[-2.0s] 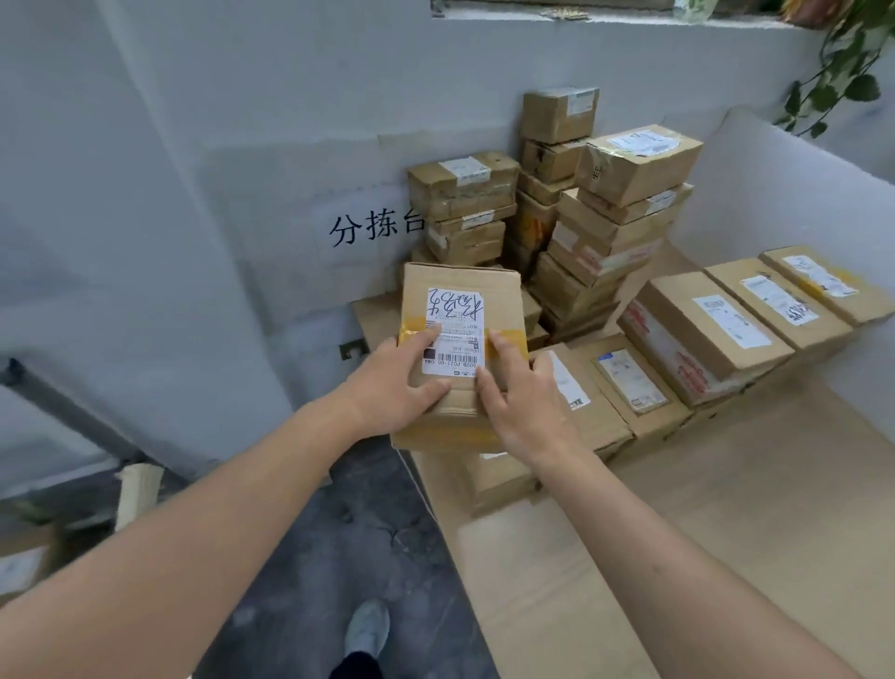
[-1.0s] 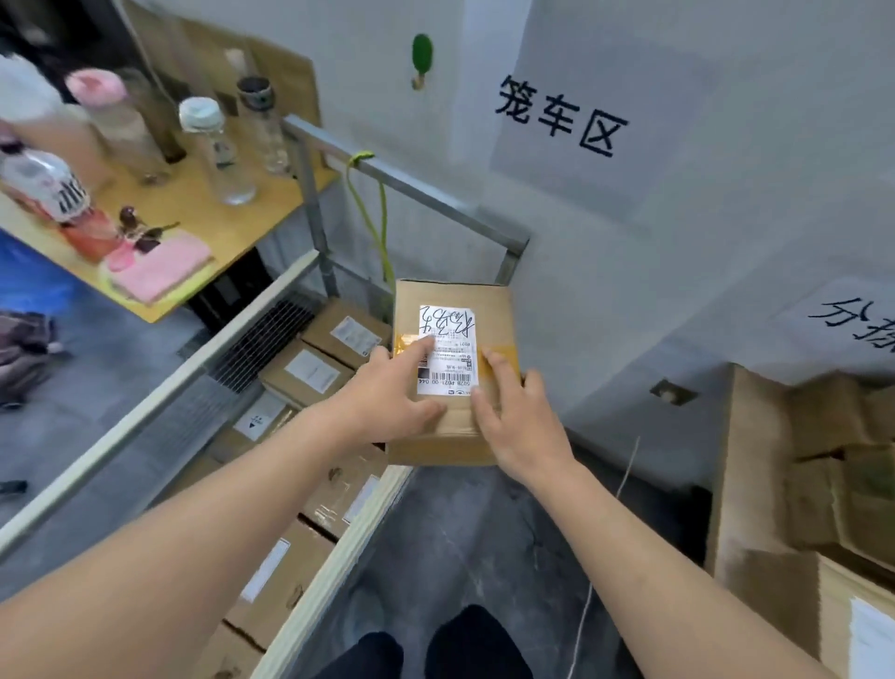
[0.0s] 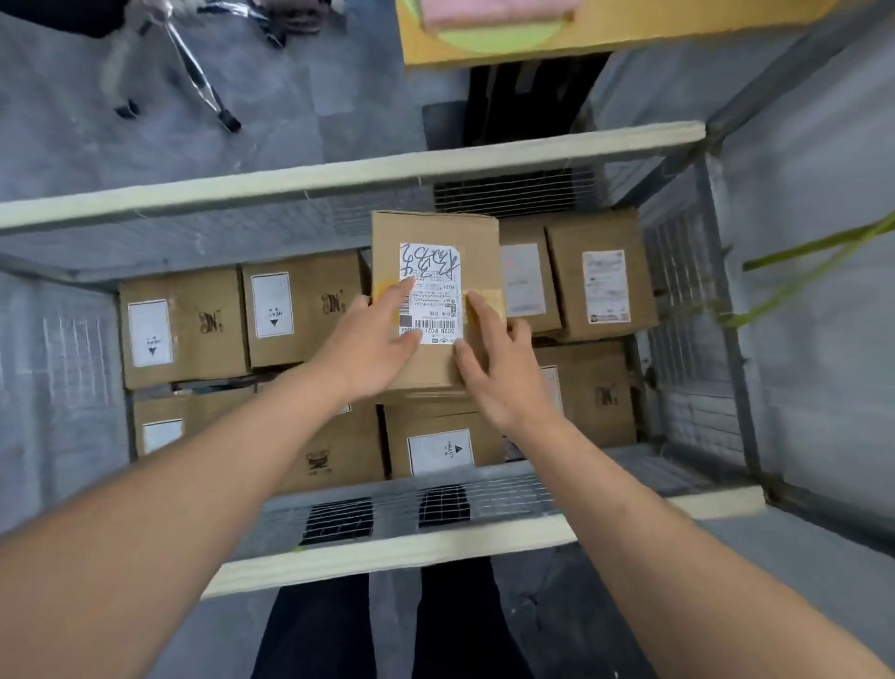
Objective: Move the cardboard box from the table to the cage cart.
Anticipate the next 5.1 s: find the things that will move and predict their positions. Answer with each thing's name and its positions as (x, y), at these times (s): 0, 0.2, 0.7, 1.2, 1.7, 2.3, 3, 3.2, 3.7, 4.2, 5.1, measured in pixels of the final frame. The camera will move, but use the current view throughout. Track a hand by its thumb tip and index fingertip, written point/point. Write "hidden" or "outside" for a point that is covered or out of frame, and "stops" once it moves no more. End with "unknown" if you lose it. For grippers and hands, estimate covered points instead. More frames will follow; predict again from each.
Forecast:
cardboard box with yellow tape and large handwriting on label: (436, 301) (415, 292) (418, 284) (422, 283) (418, 292) stops
left hand: (418, 323)/(411, 272) (395, 315)/(391, 273) (404, 317)/(397, 271) (413, 314)/(416, 277) (427, 324)/(442, 281) unknown
right hand: (461, 336)/(478, 289) (438, 325)/(452, 284) (433, 318)/(448, 282) (438, 321)/(445, 289) (453, 321)/(474, 288) unknown

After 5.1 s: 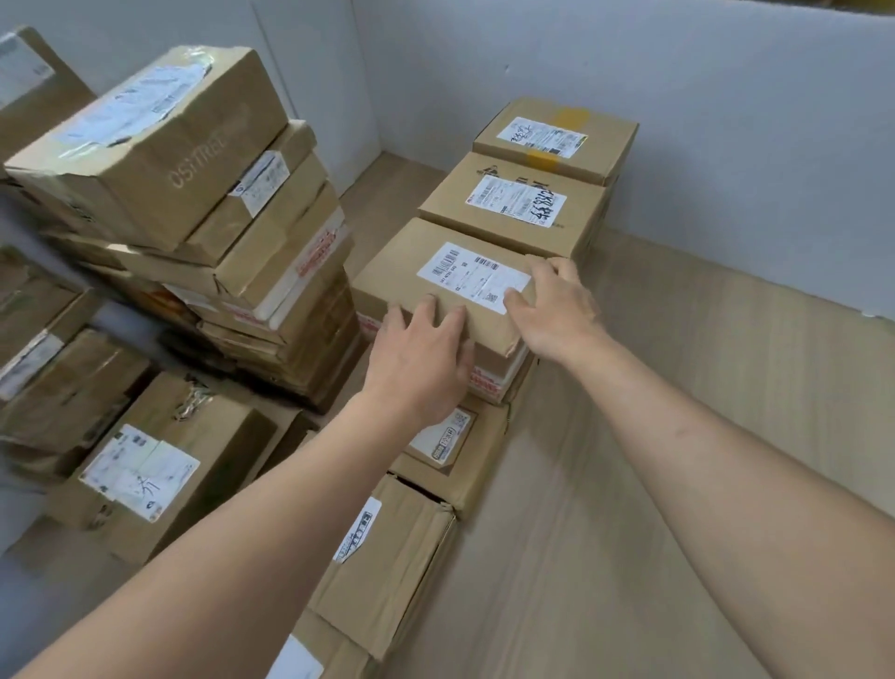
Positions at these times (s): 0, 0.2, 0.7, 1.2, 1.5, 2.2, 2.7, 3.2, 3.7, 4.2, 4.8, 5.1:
cardboard box with red and white tape: (447, 297) (441, 315) (429, 351) (369, 416) (309, 501) outside outside hidden hidden hidden outside outside
left hand: (469, 341)/(453, 317) (455, 339)/(434, 318) (419, 385)/(401, 336) (329, 485)/(314, 396) (224, 628)/(199, 485) outside outside unknown
right hand: (510, 289)/(528, 270) (501, 298)/(524, 267) (463, 370)/(474, 323) (390, 473)/(430, 391) (300, 634)/(367, 488) outside outside unknown

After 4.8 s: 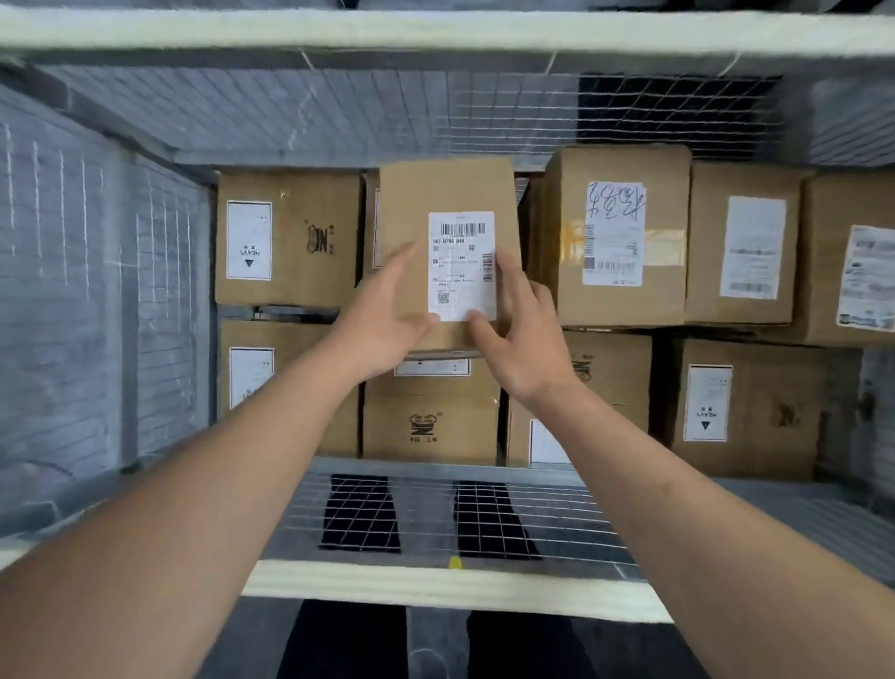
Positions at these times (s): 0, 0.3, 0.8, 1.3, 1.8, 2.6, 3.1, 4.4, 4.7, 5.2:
cardboard box with red and white tape: (447, 256) (483, 240) (491, 230) (478, 284) (478, 284) (478, 284) hidden hidden hidden hidden
left hand: (430, 319)/(413, 241) (452, 303)/(444, 235) (458, 297)/(454, 238) (470, 282)/(482, 225) (538, 293)/(631, 117) unknown
right hand: (475, 311)/(502, 244) (487, 301)/(517, 249) (483, 299)/(497, 254) (498, 267)/(515, 247) unknown

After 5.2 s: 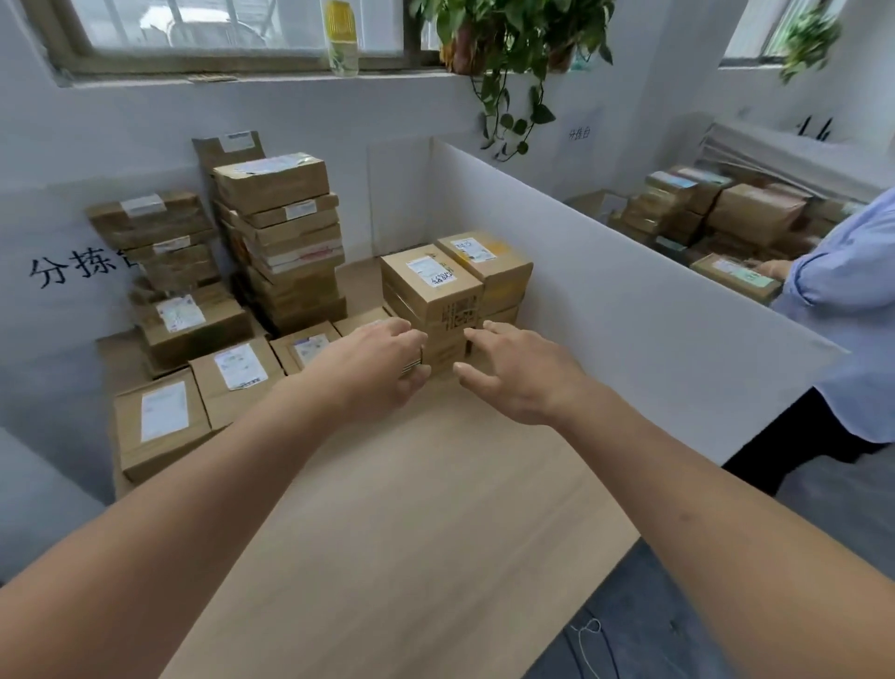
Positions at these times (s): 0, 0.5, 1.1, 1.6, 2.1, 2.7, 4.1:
cardboard box with black print and marker-written label: (432, 287) (432, 287) (424, 281) (419, 296) (424, 288) (429, 295) outside
left hand: (432, 364)/(427, 335) (437, 310)/(431, 296) (441, 291)/(428, 287) (433, 290)/(413, 277) (449, 282)/(421, 268) (451, 301)/(420, 270) outside
right hand: (455, 360)/(467, 323) (470, 315)/(469, 289) (455, 281)/(448, 270) (446, 286)/(444, 273) (451, 283)/(452, 261) (465, 294)/(468, 258) outside/(105, 653)

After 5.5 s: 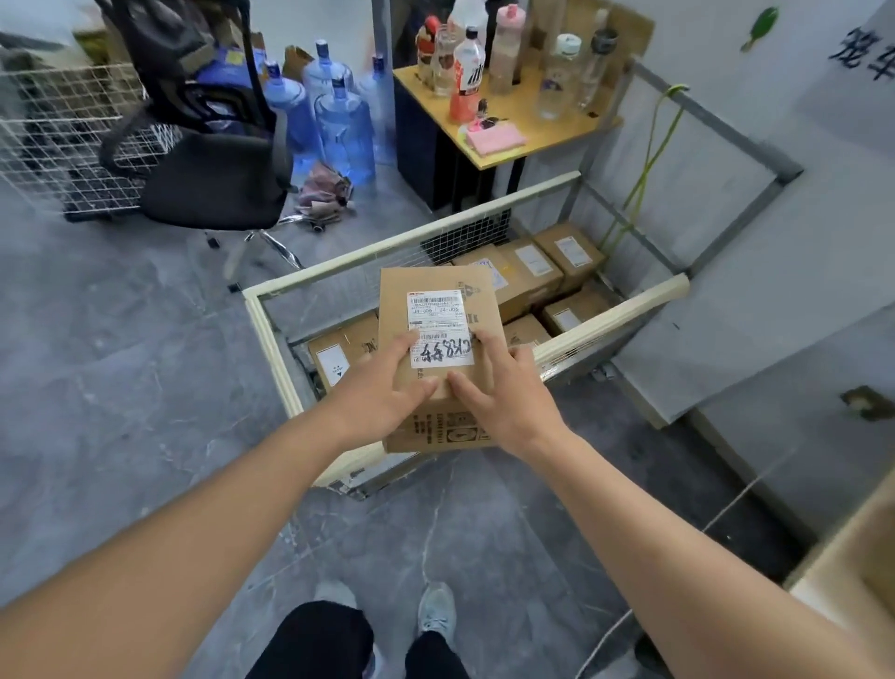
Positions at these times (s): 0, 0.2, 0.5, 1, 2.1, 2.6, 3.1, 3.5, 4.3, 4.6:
cardboard box with black print and marker-written label: (439, 354) (406, 317) (370, 287) (381, 294) (396, 314) (395, 311) (395, 313) (395, 313) hidden hidden
left hand: (434, 373)/(418, 327) (403, 333)/(388, 296) (359, 298)/(357, 269) (371, 310)/(365, 288) (399, 340)/(386, 316) (394, 328)/(387, 308) (391, 286)/(395, 271) (420, 226)/(429, 212) outside unknown
right hand: (454, 368)/(474, 324) (419, 327)/(438, 290) (378, 293)/(397, 267) (388, 302)/(402, 283) (414, 335)/(413, 324) (411, 325)/(410, 311) (401, 281)/(414, 278) (436, 219)/(459, 201) outside unknown

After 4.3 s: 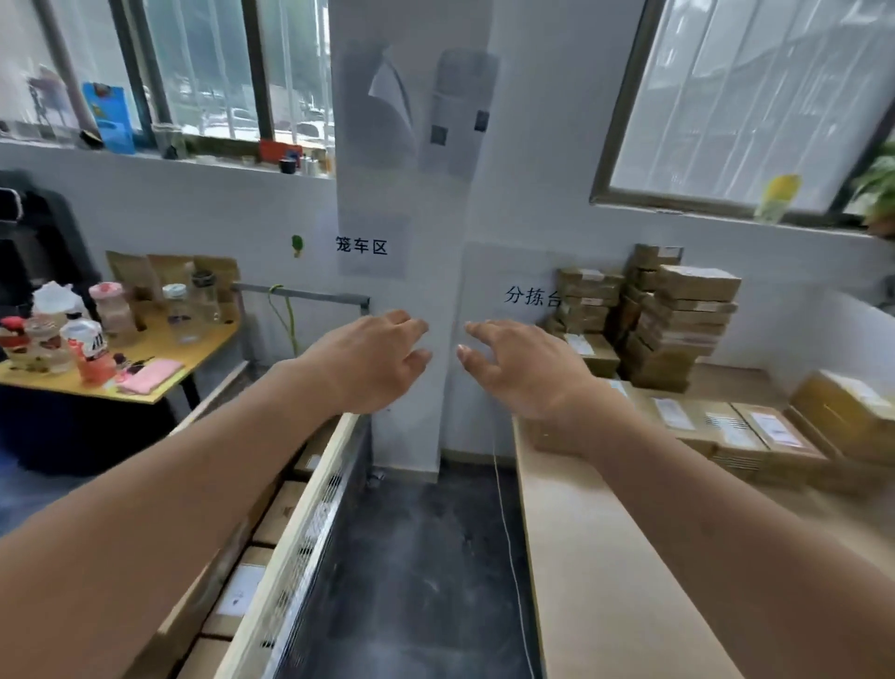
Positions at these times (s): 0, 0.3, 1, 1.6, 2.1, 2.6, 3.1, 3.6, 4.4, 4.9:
cardboard box with yellow tape and small handwriting on label: (847, 413) (847, 413) (847, 413) (847, 413) (847, 413) (847, 413) (847, 413) (852, 412) outside outside
left hand: (434, 344)/(429, 318) (553, 377)/(549, 352) (862, 491)/(843, 464) outside outside outside outside (887, 413)/(864, 395) outside outside
right hand: (457, 343)/(468, 320) (593, 384)/(598, 362) outside/(894, 499) outside outside outside outside outside/(892, 399) outside outside

